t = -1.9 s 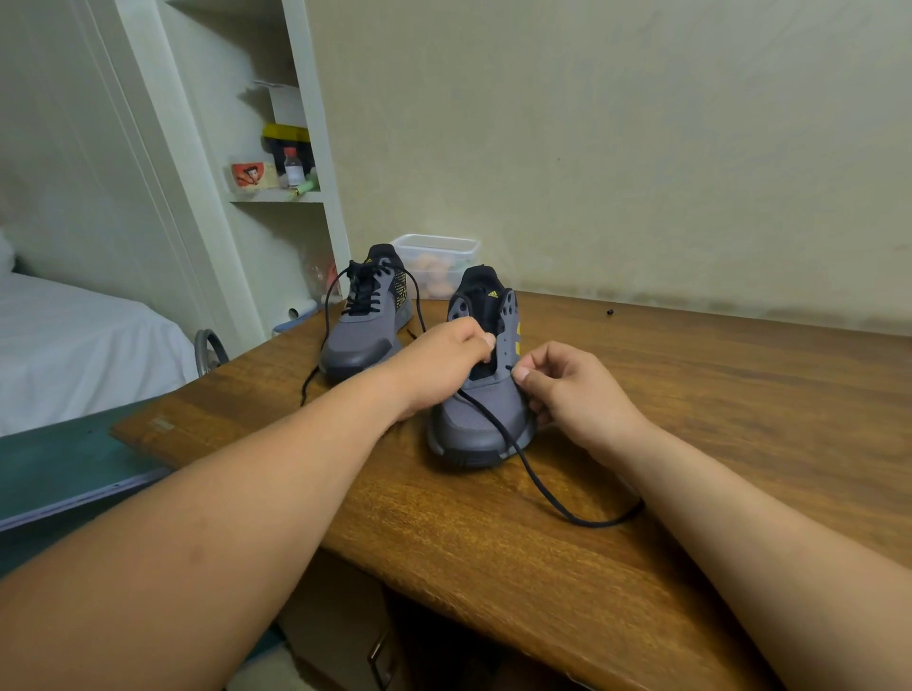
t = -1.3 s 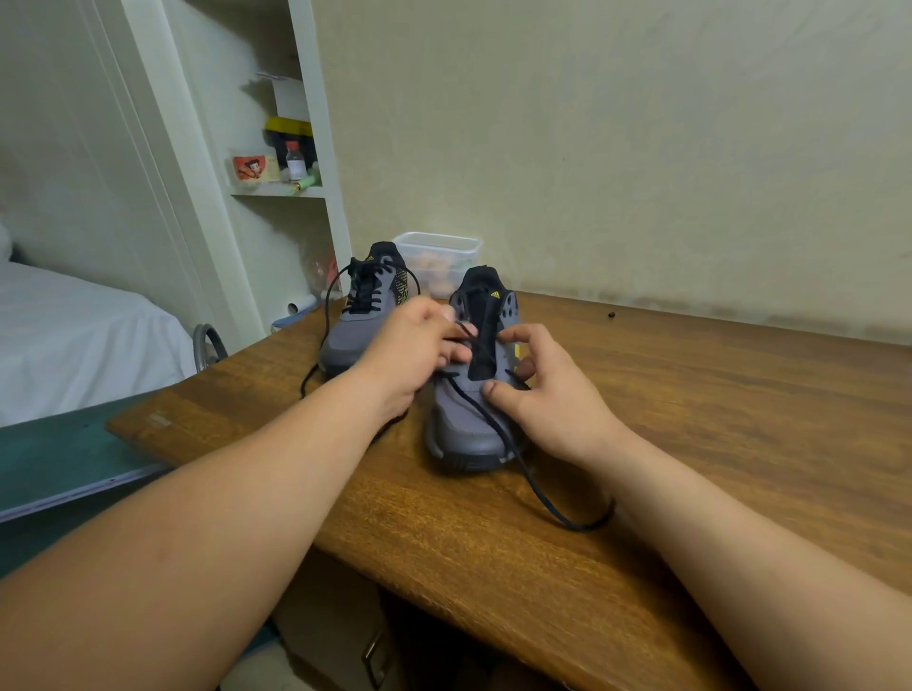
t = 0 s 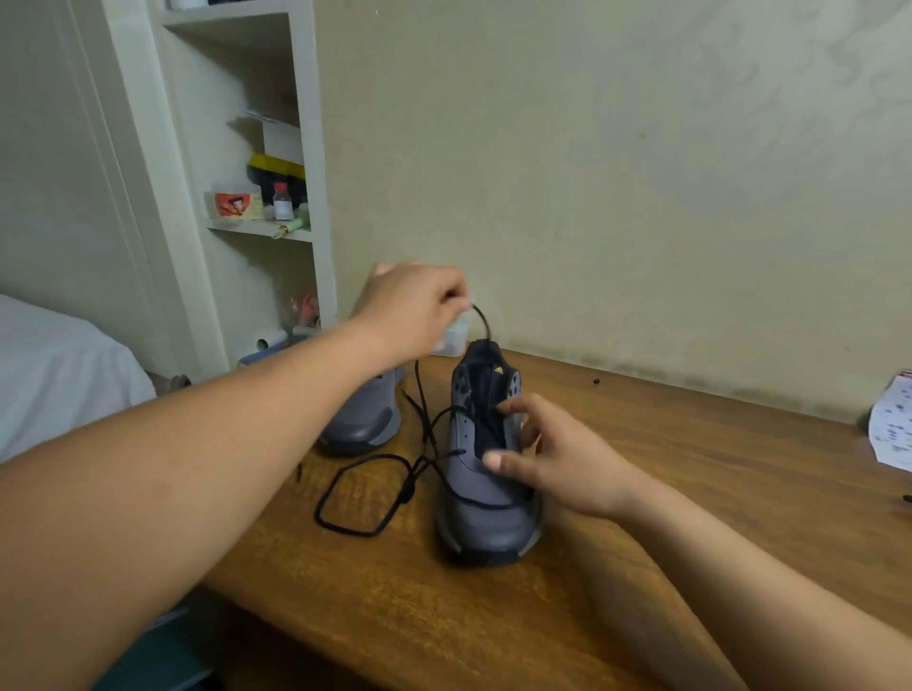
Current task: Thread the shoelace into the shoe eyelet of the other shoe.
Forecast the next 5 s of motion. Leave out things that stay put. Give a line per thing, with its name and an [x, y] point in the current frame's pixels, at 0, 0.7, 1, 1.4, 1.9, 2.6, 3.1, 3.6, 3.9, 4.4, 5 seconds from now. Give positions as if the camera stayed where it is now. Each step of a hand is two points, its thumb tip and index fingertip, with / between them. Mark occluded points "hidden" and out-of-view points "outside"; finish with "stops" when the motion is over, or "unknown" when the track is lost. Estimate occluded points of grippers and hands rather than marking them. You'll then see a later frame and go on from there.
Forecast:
gray sneaker with yellow stripes: [486, 459] [486, 459] [487, 460] [484, 459] [484, 459] [484, 459] [484, 459] [484, 459] [484, 459] [475, 454] [505, 471]
black shoelace: [429, 459] [422, 461] [444, 479] [425, 470] [426, 468] [424, 469] [499, 275] [490, 272] [502, 339] [496, 336] [503, 311]
left hand: [467, 290]/[462, 303] [476, 314]/[486, 309] [466, 385]/[454, 435] [467, 358]/[475, 358] [499, 212]/[516, 217] [494, 235]/[511, 264] [515, 290]/[524, 294] [494, 280]/[503, 316] [484, 316]/[504, 319] [476, 394]/[485, 382] [514, 333]/[508, 359]
right hand: [485, 449]/[499, 401] [491, 322]/[485, 334] [526, 332]/[513, 358] [512, 333]/[499, 359] [535, 212]/[516, 241] [493, 231]/[481, 259] [486, 186]/[470, 223] [497, 346]/[483, 353] [478, 379]/[474, 399] [497, 340]/[495, 362] [502, 278]/[495, 301]

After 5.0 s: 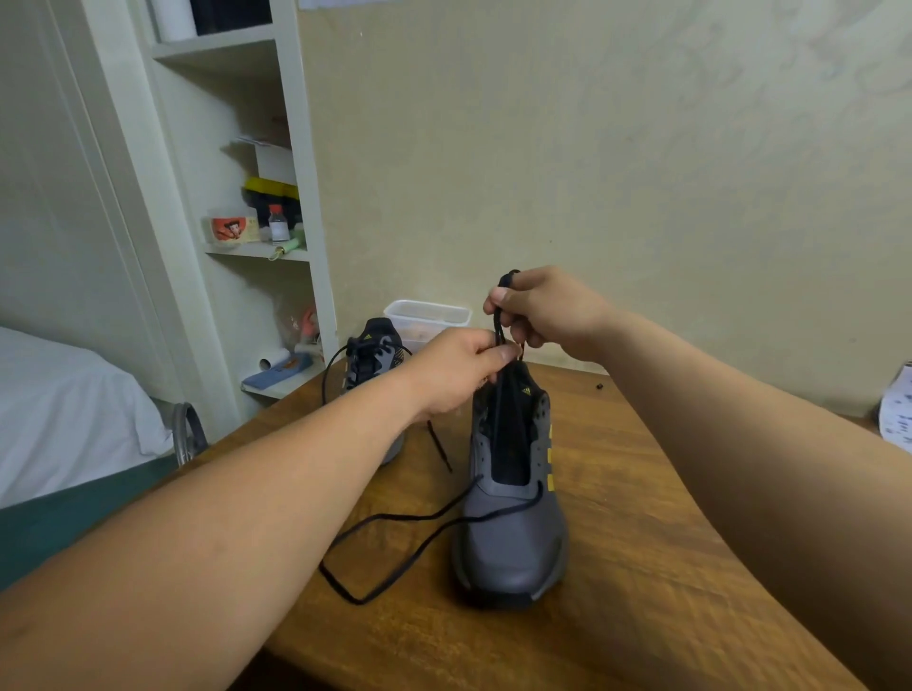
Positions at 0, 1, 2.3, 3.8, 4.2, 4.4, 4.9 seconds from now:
gray sneaker with yellow stripes: [510, 487] [505, 483] [501, 492] [515, 479] [518, 478] [522, 468] [511, 478]
black shoelace: [500, 325] [523, 351] [505, 344] [473, 335] [469, 334] [473, 333] [552, 424]
left hand: [512, 347]/[508, 373] [504, 413]/[494, 400] [508, 352]/[519, 368] [507, 419]/[507, 404] [571, 487]/[506, 385] [552, 455]/[498, 376] [481, 394]/[483, 400]
right hand: [497, 292]/[491, 315] [506, 380]/[533, 399] [492, 410]/[528, 429] [494, 356]/[504, 375] [503, 344]/[503, 362] [503, 344]/[507, 349] [581, 395]/[575, 396]

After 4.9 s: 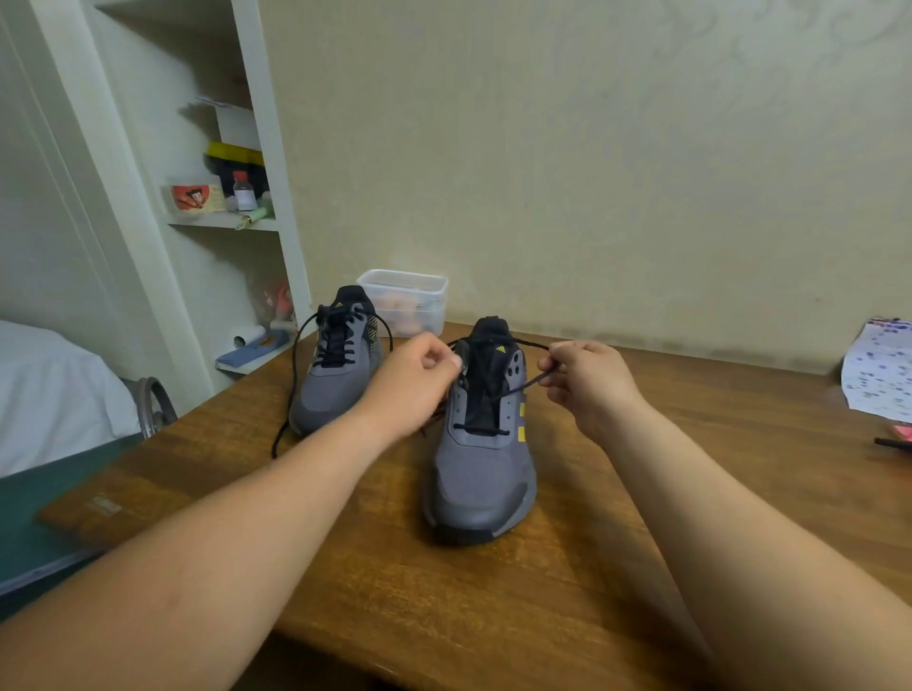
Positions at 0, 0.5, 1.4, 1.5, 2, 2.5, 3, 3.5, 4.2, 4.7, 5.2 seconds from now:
gray sneaker with yellow stripes: [483, 435] [483, 435] [483, 435] [483, 435] [483, 435] [488, 438] [486, 437] [485, 439] [482, 441] [484, 440] [503, 438]
black shoelace: [524, 385] [478, 294] [572, 473] [575, 465] [581, 448] [569, 459] [545, 463] [545, 469] [545, 477] [634, 441] [489, 417]
left hand: [452, 356]/[456, 362] [467, 318]/[464, 338] [554, 375]/[563, 320] [588, 371]/[588, 365] [538, 331]/[520, 362] [504, 408]/[491, 412] [487, 405]/[494, 403] [491, 407]/[492, 408] [497, 422]/[506, 423] [479, 385]/[482, 393] [472, 384]/[459, 397]
right hand: [554, 356]/[548, 357] [497, 256]/[499, 253] [578, 362]/[567, 357] [601, 354]/[590, 346] [619, 387]/[610, 351] [583, 374]/[568, 385] [534, 405]/[534, 418] [525, 416]/[530, 428] [513, 411]/[520, 425] [497, 426]/[498, 380] [516, 417]/[517, 384]

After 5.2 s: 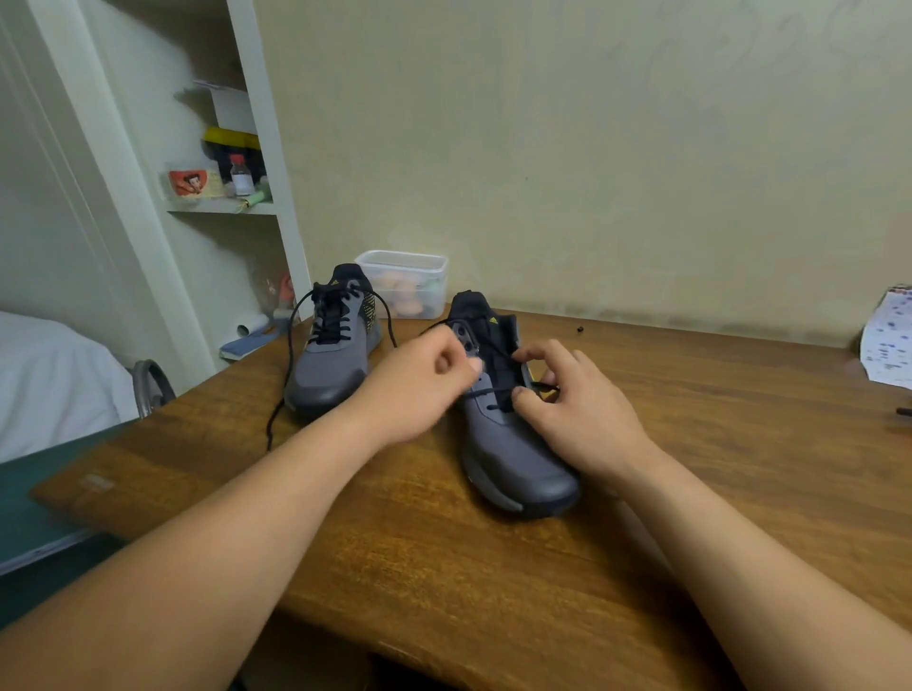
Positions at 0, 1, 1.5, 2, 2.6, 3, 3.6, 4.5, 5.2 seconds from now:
gray sneaker with yellow stripes: [502, 410] [511, 414] [493, 418] [489, 417] [491, 377] [481, 378] [480, 383] [475, 378] [474, 378]
black shoelace: [487, 389] [548, 417] [495, 398] [514, 416] [512, 364] [462, 346] [499, 379] [426, 344] [436, 348]
left hand: [468, 354]/[456, 368] [512, 392]/[499, 394] [466, 350]/[467, 363] [471, 384]/[477, 380] [485, 347]/[485, 353] [428, 324]/[438, 325] [482, 363]/[481, 365] [425, 310]/[425, 331] [457, 343]/[437, 366]
right hand: [515, 388]/[516, 355] [550, 384]/[518, 350] [505, 389]/[500, 357] [534, 389]/[499, 359] [529, 352]/[491, 331] [524, 350]/[491, 341] [520, 346]/[485, 339] [506, 351]/[485, 341] [517, 347]/[486, 347]

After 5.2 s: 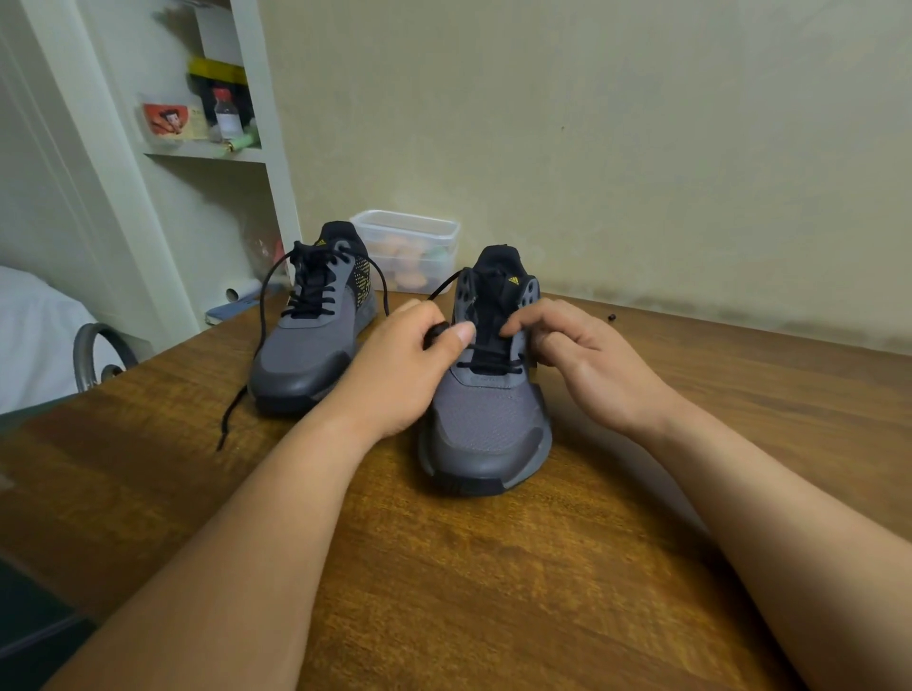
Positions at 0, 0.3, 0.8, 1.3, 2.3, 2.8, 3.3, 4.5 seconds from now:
gray sneaker with yellow stripes: [487, 378] [486, 377] [495, 389] [494, 392] [482, 402] [482, 402] [494, 392] [496, 390]
black shoelace: [439, 332] [460, 334] [395, 429] [401, 445] [397, 416] [407, 411] [431, 476] [432, 469]
left hand: [466, 327]/[439, 355] [452, 305]/[433, 335] [457, 333]/[457, 370] [460, 312]/[465, 357] [398, 278]/[426, 295] [398, 287]/[430, 294] [500, 341]/[479, 390] [452, 322]/[432, 348]
right hand: [543, 336]/[504, 334] [537, 332]/[525, 348] [509, 324]/[499, 308] [500, 303]/[502, 325] [445, 420]/[451, 409] [454, 386]/[489, 409] [469, 298]/[497, 358] [521, 284]/[524, 285]

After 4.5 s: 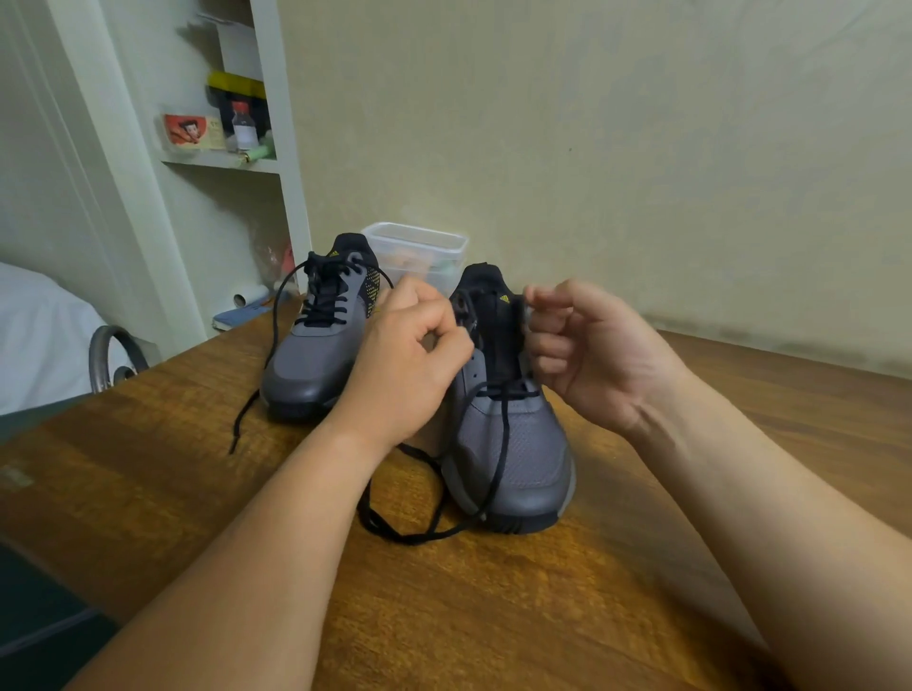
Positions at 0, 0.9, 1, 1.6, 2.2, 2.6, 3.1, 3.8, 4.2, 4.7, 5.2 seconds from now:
black shoelace: [439, 477] [445, 437] [444, 419] [487, 442] [492, 444] [491, 442] [483, 457] [483, 457] [483, 458] [481, 454] [540, 331]
left hand: [462, 335]/[442, 359] [412, 315]/[399, 344] [405, 308]/[389, 300] [454, 332]/[444, 357] [481, 308]/[479, 280] [480, 308]/[488, 300] [450, 370]/[454, 379] [464, 370]/[451, 387] [469, 367]/[457, 374] [485, 381]/[465, 371] [496, 400]/[456, 373]
right hand: [530, 300]/[532, 302] [555, 274]/[544, 277] [518, 310]/[506, 313] [543, 280]/[531, 255] [495, 302]/[503, 304] [501, 299]/[495, 307] [500, 369]/[493, 371] [489, 369]/[486, 375] [486, 370]/[481, 380] [484, 373]/[484, 387] [599, 274]/[605, 274]

